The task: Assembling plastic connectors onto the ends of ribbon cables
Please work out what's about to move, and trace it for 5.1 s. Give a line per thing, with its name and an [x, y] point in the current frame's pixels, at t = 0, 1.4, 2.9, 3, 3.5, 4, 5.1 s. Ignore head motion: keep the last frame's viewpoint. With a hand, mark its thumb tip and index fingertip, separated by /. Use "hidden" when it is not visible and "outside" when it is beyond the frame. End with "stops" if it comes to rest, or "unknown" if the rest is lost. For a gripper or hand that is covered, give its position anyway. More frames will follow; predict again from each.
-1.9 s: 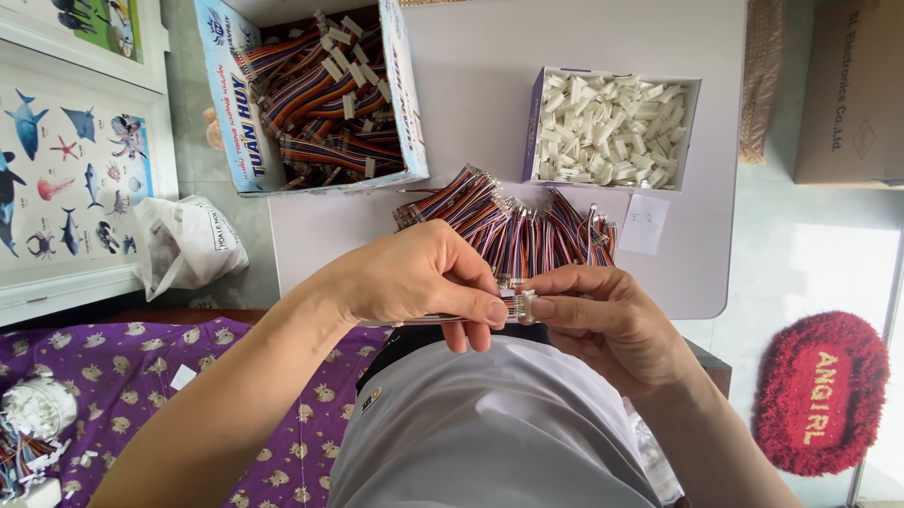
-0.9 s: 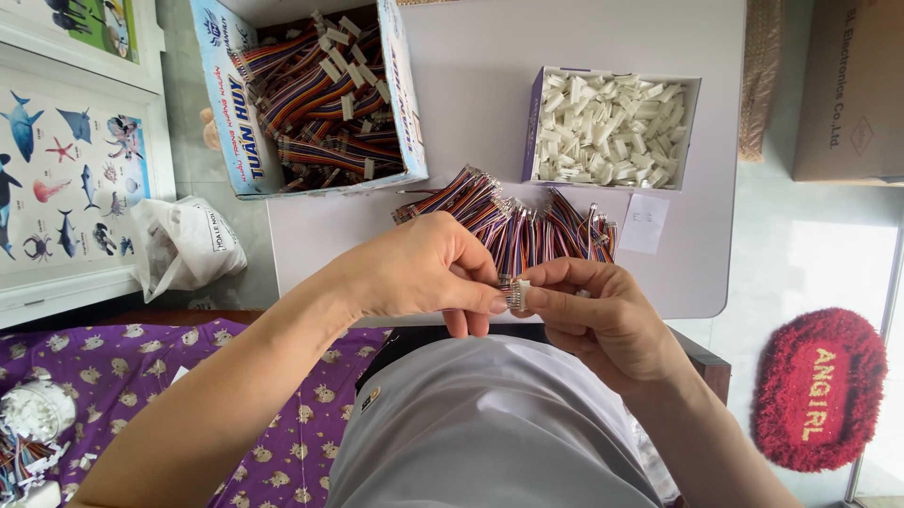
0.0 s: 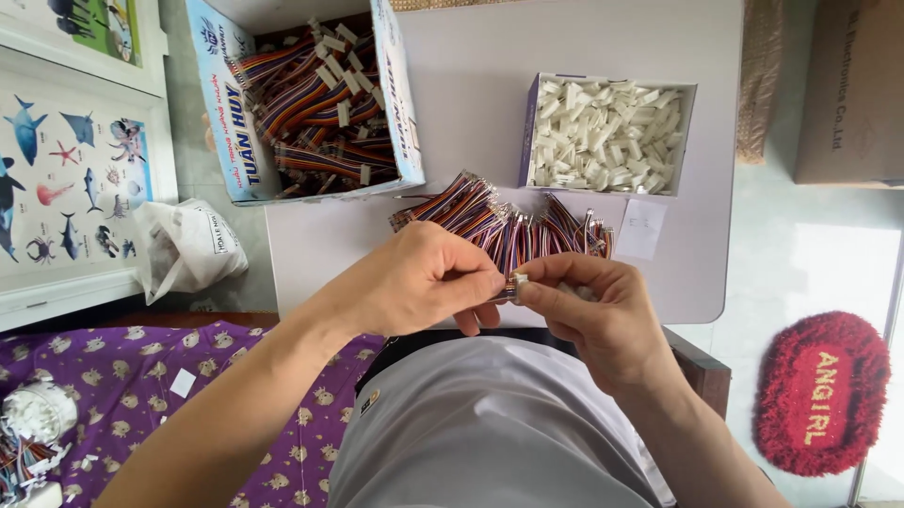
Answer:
multicolored ribbon cable: hidden hidden hidden hidden [484, 237] [516, 228] [499, 239]
handful of white plastic connectors: [576, 291] [588, 290] [587, 289] [582, 291] [503, 303] hidden hidden
left hand: [495, 286]/[502, 318] [514, 290]/[513, 317] [381, 152]/[355, 76] [402, 187]/[404, 183] [473, 269]/[462, 271] [503, 252]/[491, 224] [520, 237]/[532, 226]
right hand: [520, 292]/[524, 274] [532, 297]/[536, 282] [569, 236]/[546, 247] [563, 235]/[543, 248] [478, 256]/[465, 276] [522, 255]/[512, 257] [516, 280]/[517, 277]

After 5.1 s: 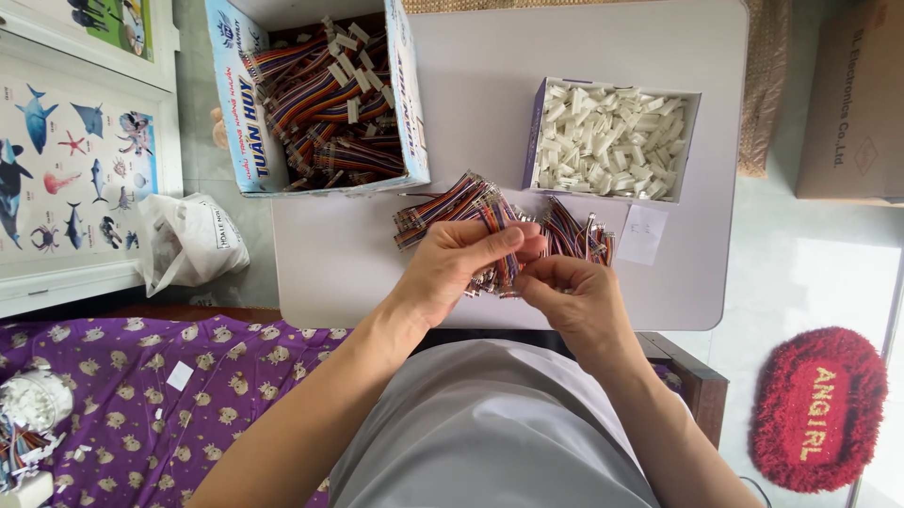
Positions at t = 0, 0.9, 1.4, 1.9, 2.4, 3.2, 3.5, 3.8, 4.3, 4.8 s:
multicolored ribbon cable: [501, 240] [489, 269] [479, 313] [466, 320] [466, 316] [455, 325] [458, 324] [460, 321] [475, 315] [478, 312]
white plastic connector: hidden [550, 271] [537, 313] stops
left hand: [522, 238]/[534, 228] [516, 267]/[523, 275] [518, 325]/[525, 333] [517, 329]/[512, 341] [511, 325]/[507, 333] [512, 327]/[512, 337] [512, 328]/[518, 332] [511, 325]/[518, 330] [507, 318]/[513, 328] [504, 318]/[513, 328]
right hand: [516, 281]/[518, 278] [563, 268]/[540, 242] [533, 315]/[527, 297] [543, 318]/[528, 291] [541, 317]/[529, 289] [540, 324]/[532, 296] [542, 321]/[532, 299] [545, 318]/[529, 299] [536, 317]/[531, 298] [545, 313]/[535, 295]

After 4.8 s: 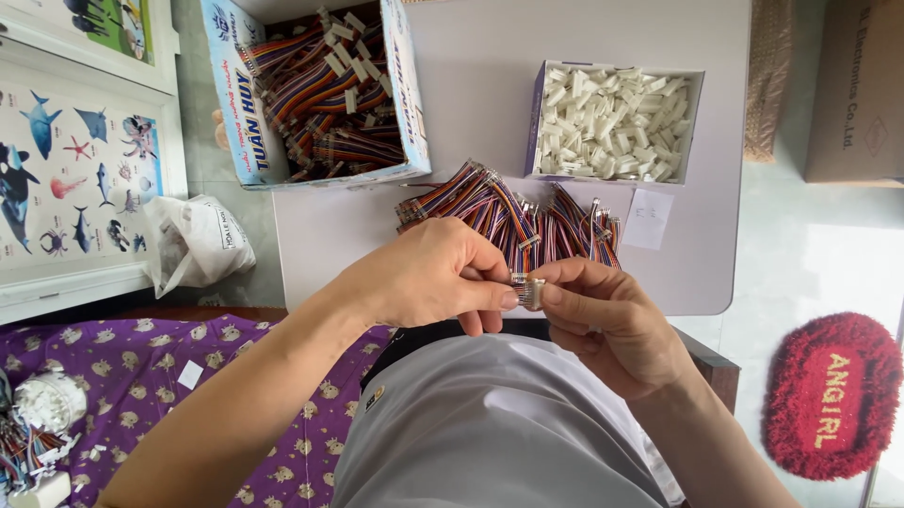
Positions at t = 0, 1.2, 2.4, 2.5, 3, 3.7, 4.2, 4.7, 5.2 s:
multicolored ribbon cable: [480, 296] [492, 273] [301, 83] [285, 70] stops
multicolored ribbon cable: [513, 209] [513, 209] [513, 209] [516, 208] [513, 196] [490, 267] [474, 241] [477, 267] [485, 269]
white plastic connector: [537, 294] [534, 281] [303, 40] [265, 29] stops
handful of white plastic connectors: hidden hidden hidden hidden hidden hidden [577, 273] [580, 286] [560, 305]
left hand: [507, 301]/[516, 312] [515, 286]/[512, 312] [331, 96]/[284, 21] [379, 118]/[362, 66] [537, 236]/[544, 243] [547, 265]/[555, 283] [511, 258]/[521, 275] [523, 296]/[532, 297] [525, 284]/[534, 285]
right hand: [549, 297]/[538, 280] [530, 285]/[533, 274] [536, 245]/[545, 242] [523, 245]/[538, 235] [520, 263]/[519, 268] [526, 223]/[513, 231] [557, 240]/[535, 224] [549, 248]/[533, 240] [542, 279]/[528, 269]

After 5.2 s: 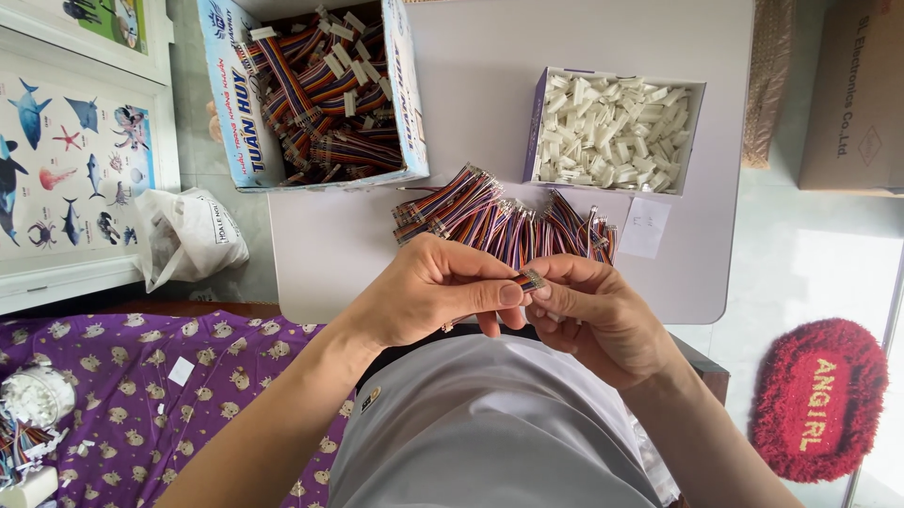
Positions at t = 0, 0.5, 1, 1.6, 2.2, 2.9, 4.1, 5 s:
multicolored ribbon cable: [487, 302] [457, 315] [457, 315] [465, 309] [478, 284] [471, 276] [292, 56] [292, 56]
white plastic connector: [537, 281] [530, 295] [530, 298] [524, 302] [519, 284] [509, 285] [291, 12] [291, 12]
handful of white plastic connectors: [557, 316] hidden hidden hidden [570, 293] [557, 297] [520, 295] hidden
left hand: [522, 298]/[532, 298] [507, 316]/[506, 323] [503, 314]/[504, 324] [499, 313]/[508, 319] [506, 301]/[502, 322] [491, 290]/[488, 322] [459, 241]/[443, 219] [493, 250]/[489, 234]
right hand: [539, 290]/[525, 279] [540, 296]/[527, 279] [542, 305]/[528, 280] [534, 309]/[528, 284] [518, 294]/[523, 278] [499, 291]/[504, 278] [498, 252]/[482, 265] [503, 261]/[492, 267]

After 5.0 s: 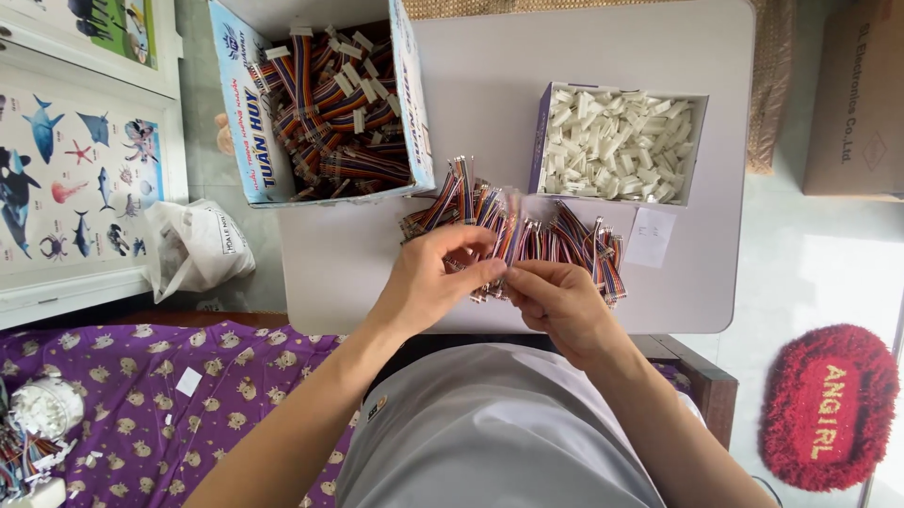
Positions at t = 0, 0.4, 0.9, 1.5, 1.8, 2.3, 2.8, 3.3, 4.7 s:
multicolored ribbon cable: [507, 236] [502, 260] [505, 312] [509, 286] [485, 315] [461, 343] [459, 341] stops
white plastic connector: hidden hidden hidden [561, 272] [533, 293] [537, 319] [534, 327] stops
left hand: [500, 262]/[495, 245] [515, 235]/[530, 232] [547, 281]/[557, 291] [534, 278]/[546, 277] [522, 319]/[535, 320] [520, 340]/[521, 345] stops
right hand: [509, 272]/[499, 278] [522, 294]/[506, 290] [540, 243]/[527, 251] [564, 263]/[539, 239] [539, 301]/[526, 282] [550, 325]/[536, 307] [551, 332]/[531, 310] stops

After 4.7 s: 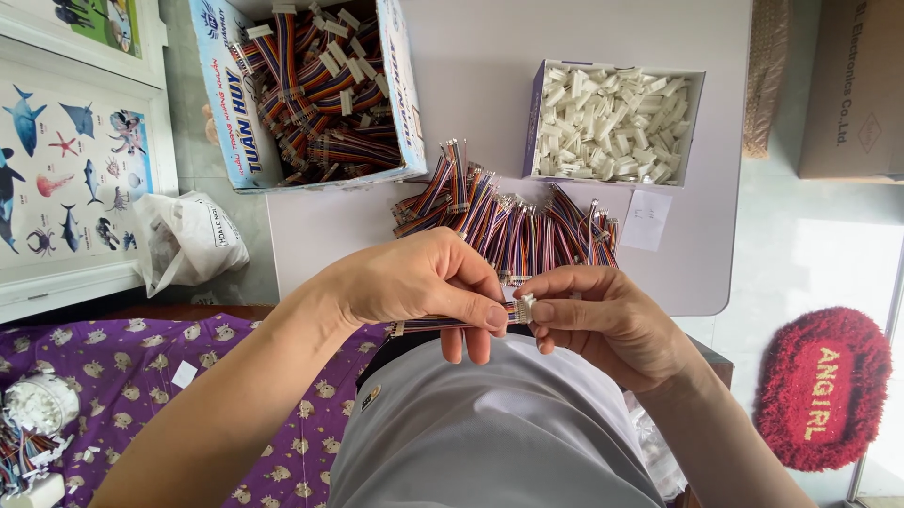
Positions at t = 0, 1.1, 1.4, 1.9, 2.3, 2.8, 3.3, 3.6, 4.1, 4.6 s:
multicolored ribbon cable: [449, 323] [478, 299] [486, 290] [486, 300] [486, 297] [487, 290] [504, 277] [503, 271] [503, 270] [360, 114]
white plastic connector: [525, 308] [514, 296] [518, 286] [528, 293] [523, 296] [519, 294] [524, 275] [533, 270] [533, 268] [390, 97]
handful of white plastic connectors: hidden [575, 304] [576, 297] [584, 296] [578, 300] [574, 302] [578, 287] [583, 284] [581, 283] [577, 290]
left hand: [507, 325]/[511, 333] [506, 307]/[507, 319] [504, 300]/[510, 321] [493, 286]/[493, 311] [494, 299]/[483, 328] [499, 289]/[482, 322] [501, 274]/[490, 295] [498, 268]/[495, 271] [505, 276]/[494, 287] [382, 104]/[378, 101]
right hand: [545, 313]/[524, 291] [509, 303]/[512, 285] [521, 296]/[522, 281] [529, 299]/[528, 282] [523, 304]/[522, 284] [517, 300]/[521, 285] [520, 280]/[522, 270] [535, 274]/[535, 268] [537, 271]/[538, 265] [554, 239]/[538, 242]

